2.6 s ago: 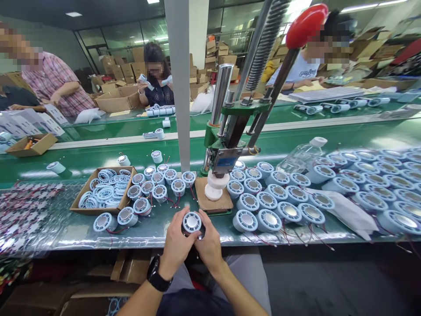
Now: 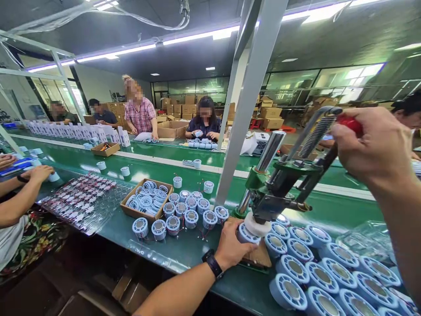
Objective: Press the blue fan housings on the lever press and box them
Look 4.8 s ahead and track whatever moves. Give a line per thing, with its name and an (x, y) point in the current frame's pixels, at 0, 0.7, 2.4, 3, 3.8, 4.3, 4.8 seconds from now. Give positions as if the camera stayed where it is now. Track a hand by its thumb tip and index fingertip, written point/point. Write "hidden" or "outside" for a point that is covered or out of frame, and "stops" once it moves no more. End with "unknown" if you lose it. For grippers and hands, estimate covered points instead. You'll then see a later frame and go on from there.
blue fan housing: (249, 233) hidden hidden (186, 241) (206, 254) (202, 255) (202, 261)
blue fan housing: (210, 219) (209, 219) (206, 219) (206, 222) (218, 243) (219, 244) (225, 250)
left hand: (256, 250)/(246, 225) (196, 230)/(202, 215) unknown

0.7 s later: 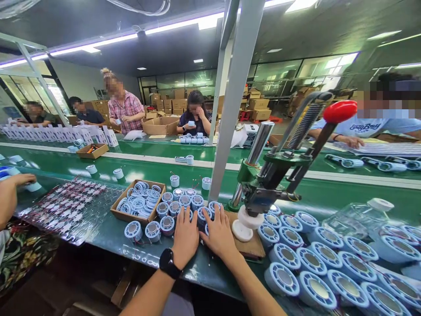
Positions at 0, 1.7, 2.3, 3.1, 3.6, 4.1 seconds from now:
blue fan housing: hidden hidden (182, 241) (202, 252) (199, 253) (199, 260)
blue fan housing: (204, 216) (202, 216) (201, 219) (214, 240) (215, 240) (221, 245)
right hand: (203, 231)/(203, 210) (205, 216)/(202, 209) (202, 227)/(199, 212) (210, 266)/(200, 244) (209, 265)/(201, 235) (210, 273)/(211, 240)

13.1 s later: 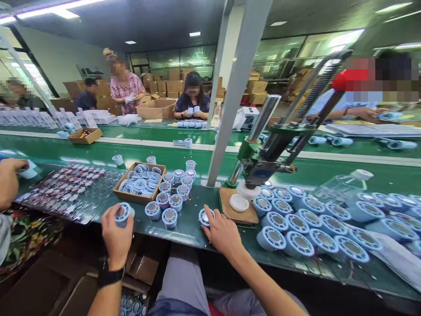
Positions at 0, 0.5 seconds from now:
blue fan housing: (206, 217) (213, 212)
blue fan housing: (124, 213) (201, 218)
left hand: (136, 212)/(128, 202) (197, 227)/(203, 203)
right hand: (204, 224)/(204, 205) (207, 240)/(203, 208)

